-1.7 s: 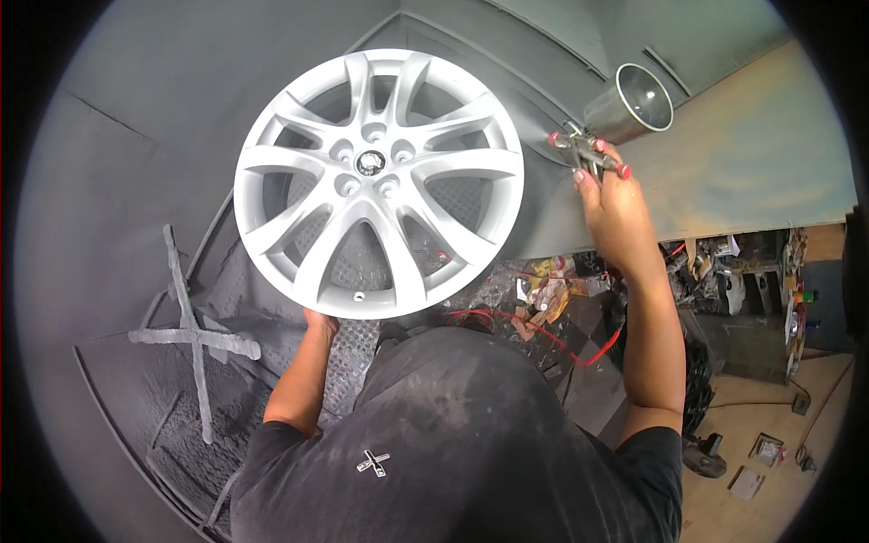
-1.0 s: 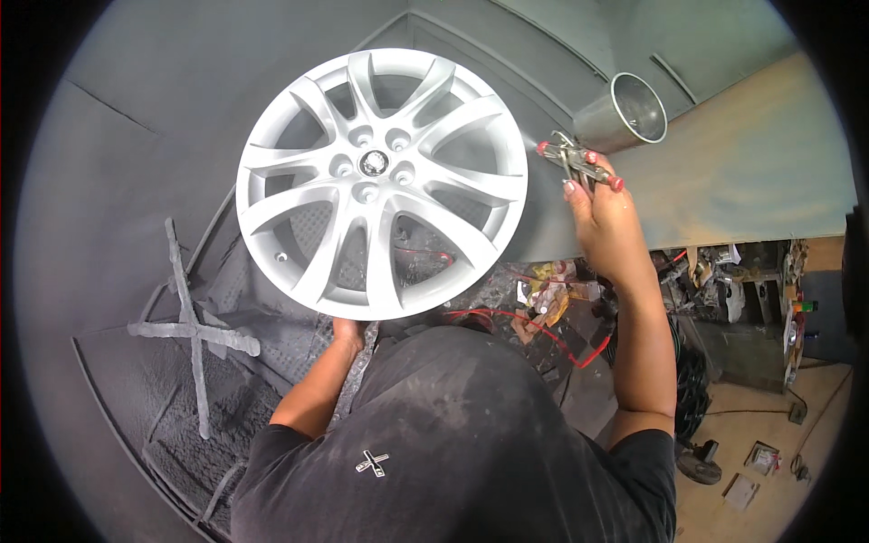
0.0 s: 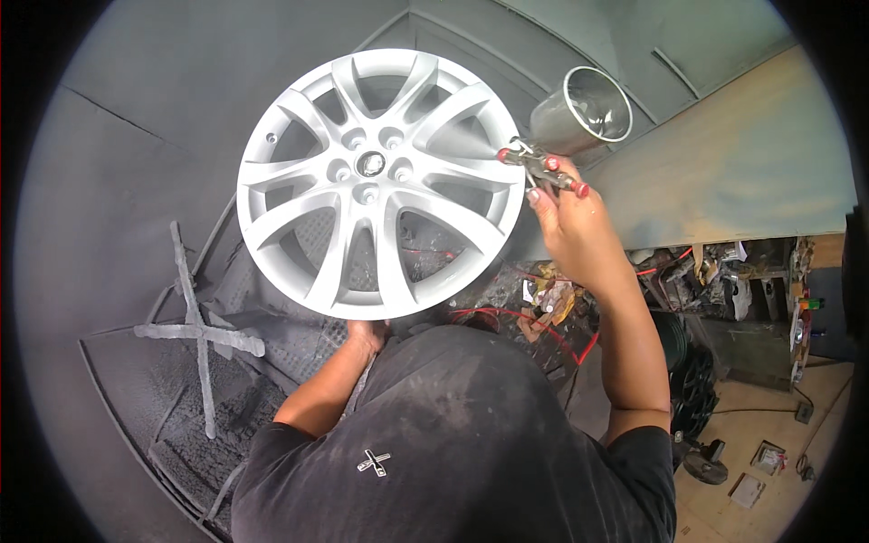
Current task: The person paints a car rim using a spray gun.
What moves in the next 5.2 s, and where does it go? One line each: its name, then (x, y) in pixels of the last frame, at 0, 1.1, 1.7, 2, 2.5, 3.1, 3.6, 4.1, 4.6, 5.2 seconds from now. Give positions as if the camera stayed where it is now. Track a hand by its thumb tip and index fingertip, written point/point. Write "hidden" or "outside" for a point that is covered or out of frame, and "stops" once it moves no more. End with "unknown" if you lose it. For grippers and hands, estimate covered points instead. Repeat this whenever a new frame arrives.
metal spray gun with cup: (553, 153) (522, 157) (561, 162) (519, 200) (627, 221) (591, 217) (530, 331) (549, 242) (520, 280) (533, 217)
left hand: (365, 291)/(378, 289) (353, 289)/(368, 282) (308, 246)/(319, 241) (343, 288)/(352, 282) (325, 277)/(336, 273) (364, 290)/(370, 290) (360, 290)/(366, 289) (413, 296)/(417, 293) (353, 293)/(358, 288) (405, 299)/(410, 295)
right hand: (535, 196)/(537, 171) (505, 199)/(508, 184) (544, 199)/(552, 170) (501, 242)/(499, 207) (604, 251)/(602, 233) (580, 258)/(574, 229) (527, 381)/(514, 349) (534, 289)/(534, 261) (515, 328)/(508, 297) (516, 265)/(517, 241)

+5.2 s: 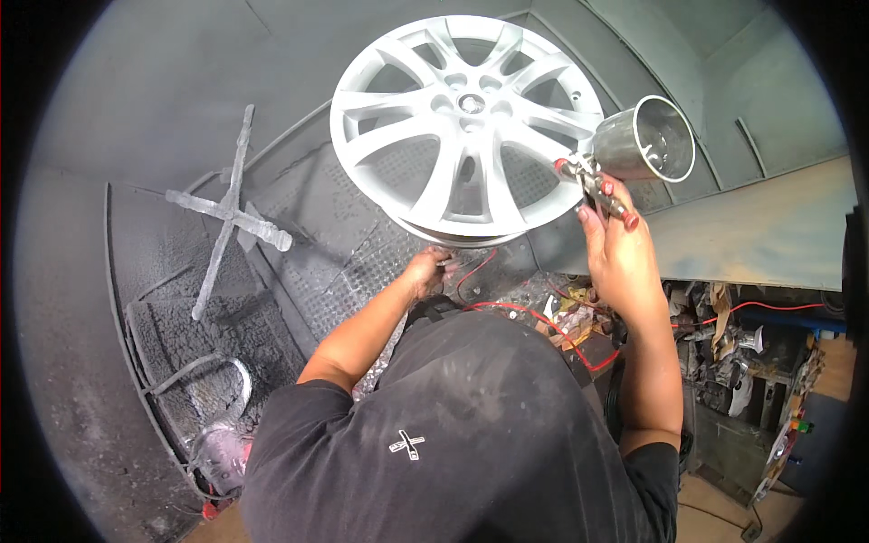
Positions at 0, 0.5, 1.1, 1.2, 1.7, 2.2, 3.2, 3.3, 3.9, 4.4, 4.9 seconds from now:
silver alloy car rim: (468, 121) (468, 120) (465, 120) (468, 120) (471, 122) (471, 123) (469, 122) (469, 122) (469, 122) (467, 120) (449, 115)
metal spray gun with cup: (608, 174) (552, 244) (598, 177) (586, 193) (559, 225) (580, 205) (632, 262) (623, 273) (620, 156) (490, 35) (453, 35)
left hand: (445, 251)/(451, 251) (406, 225)/(410, 223) (408, 229)/(413, 225) (396, 223)/(401, 219) (451, 254)/(456, 255) (403, 229)/(406, 225) (449, 285)/(447, 287) (423, 325)/(413, 327) (411, 333)/(415, 341) (371, 195)/(380, 201) (371, 173)/(376, 171)
right hand: (582, 211)/(588, 192) (537, 289)/(532, 259) (575, 218)/(579, 192) (565, 229)/(571, 197) (542, 271)/(542, 239) (561, 246)/(563, 214) (613, 281)/(612, 266) (604, 295)/(602, 282) (601, 191)/(594, 165) (478, 69)/(486, 56) (441, 69)/(443, 57)

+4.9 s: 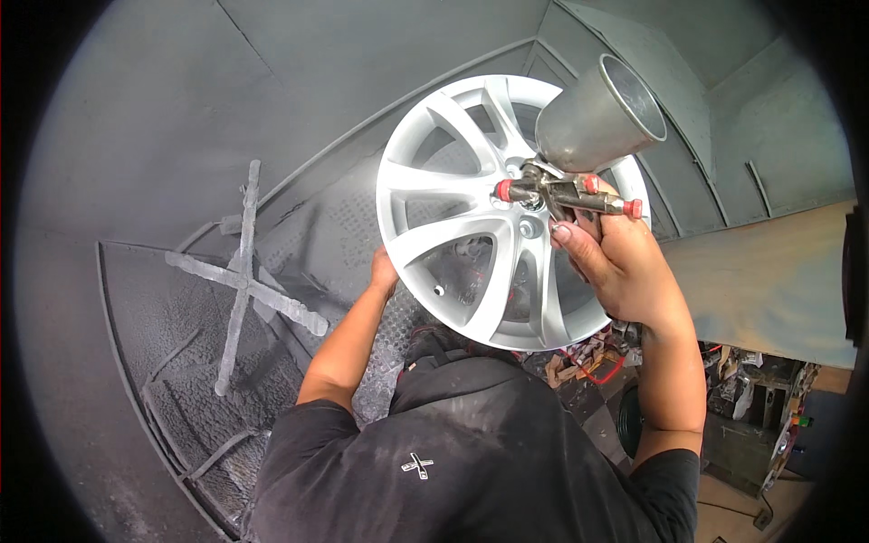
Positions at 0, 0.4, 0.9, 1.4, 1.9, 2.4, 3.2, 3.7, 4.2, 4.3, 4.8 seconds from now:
metal spray gun with cup: (573, 175) (630, 123) (588, 147) (630, 137) (603, 127) (612, 138) (607, 148) (624, 117) (607, 138) stops
left hand: (403, 244)/(407, 240) (415, 259)/(417, 254) (425, 285)/(431, 280) (428, 299)/(438, 299) (412, 270)/(418, 266) (428, 295)/(444, 296) (407, 268)/(413, 262) (418, 289)/(432, 289) (454, 322)/(459, 326) (446, 315)/(451, 318) (422, 281)/(424, 274)
right hand: (563, 226)/(557, 199) (610, 160)/(618, 139) (574, 190)/(573, 161) (613, 170)/(625, 142) (586, 169)/(585, 139) (600, 183)/(604, 166) (593, 189)/(598, 158) (607, 156)/(609, 132) (593, 181)/(594, 159) (599, 173)/(603, 149) (596, 178)/(595, 165)

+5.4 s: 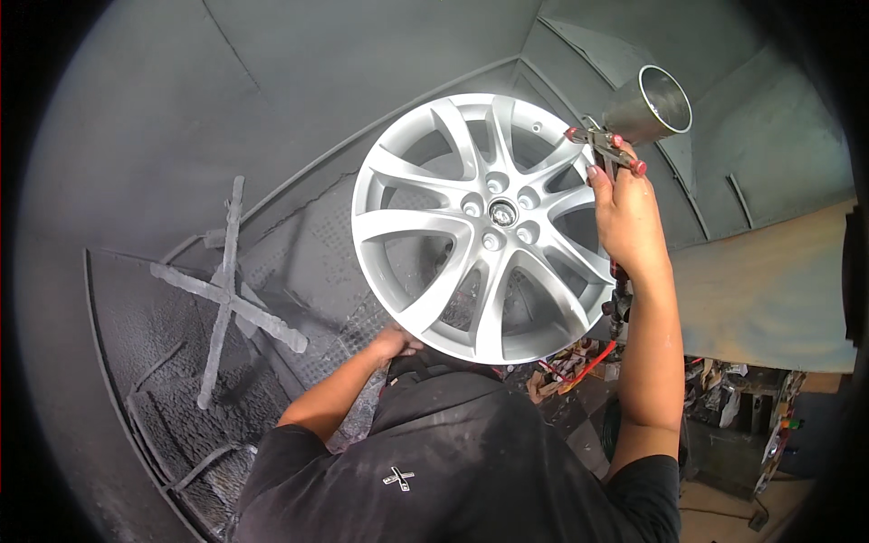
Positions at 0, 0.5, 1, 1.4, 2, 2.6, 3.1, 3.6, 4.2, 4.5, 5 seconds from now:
silver alloy car rim: (493, 223) (492, 222) (492, 224) (493, 223) (491, 223) (491, 224) (489, 224) (493, 208) (524, 211) (507, 203) (492, 195)
metal spray gun with cup: (616, 137) (596, 150) (590, 157) (592, 134) (592, 153) (601, 156) (690, 198) (713, 345) (694, 379) (687, 383) (727, 366)
left hand: (416, 335)/(422, 334) (392, 298)/(402, 295) (424, 329)/(433, 332) (438, 347)/(439, 346) (377, 275)/(385, 274) (404, 315)/(412, 313) (381, 220)/(385, 223) (375, 222)/(379, 220) (579, 386)/(575, 393) (529, 385)/(529, 393) (439, 303)/(452, 299)
right hand: (598, 168)/(606, 147) (574, 189)/(578, 171) (575, 199)/(582, 172) (571, 172)/(576, 153) (571, 194)/(577, 177) (583, 199)/(584, 200) (666, 216)/(670, 215) (692, 365)/(692, 365) (680, 397)/(680, 381) (673, 404)/(671, 388) (714, 381)/(720, 363)

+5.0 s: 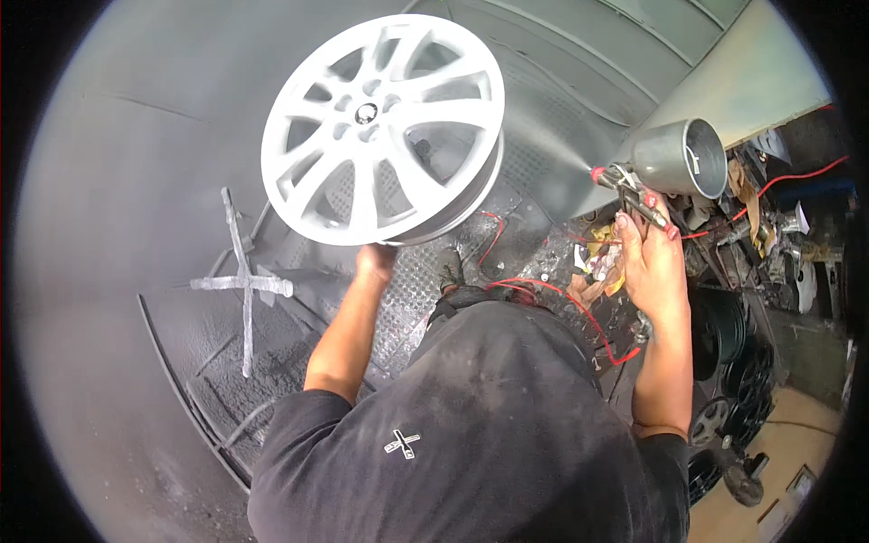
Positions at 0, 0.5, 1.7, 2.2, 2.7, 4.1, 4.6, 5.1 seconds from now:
silver alloy car rim: (379, 126) (387, 123) (386, 126) (390, 122) (394, 121) (406, 128) stops
metal spray gun with cup: (646, 187) (610, 207) (551, 235) (623, 211) (590, 208) outside outside outside
left hand: (371, 227)/(384, 221) (494, 282)/(495, 288) (436, 250)/(427, 242) (445, 243)/(439, 239) (452, 240)/(451, 238) (407, 253)/(414, 248) (360, 234)/(371, 232) (348, 232)/(362, 229)
right hand: (627, 214)/(630, 185) (591, 240)/(589, 216) (538, 272)/(533, 248) (606, 235)/(608, 221) (575, 235)/(573, 220) outside/(531, 8) (463, 31)/(491, 44) (434, 19)/(451, 20)

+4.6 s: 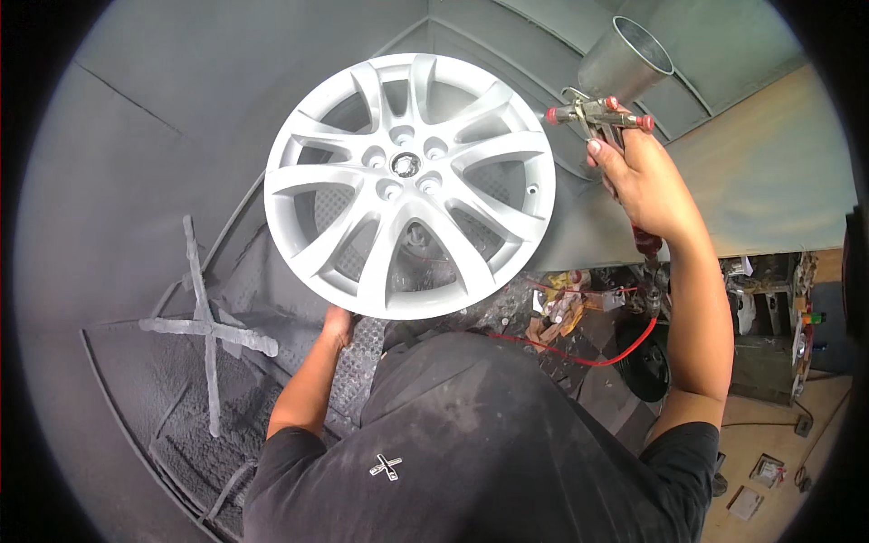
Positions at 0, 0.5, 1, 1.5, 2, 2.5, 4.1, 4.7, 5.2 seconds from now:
metal spray gun with cup: (607, 107) (593, 92) (589, 97) (554, 119) (588, 114) (557, 114) (540, 123) (530, 185) (565, 223)
left hand: (352, 289)/(359, 285) (339, 286)/(350, 282) (357, 294)/(368, 293) (318, 259)/(332, 255) (367, 299)/(384, 299) (315, 269)/(326, 264) (354, 291)/(361, 285) (353, 284)/(355, 277) (393, 313)/(395, 308)
right hand: (597, 143)/(606, 159) (580, 122)/(581, 123) (577, 130)/(587, 129) (544, 163)/(557, 164) (576, 148)/(582, 135) (544, 151)/(551, 139) (536, 165)/(540, 142) (520, 236)/(517, 226) (553, 276)/(545, 241)

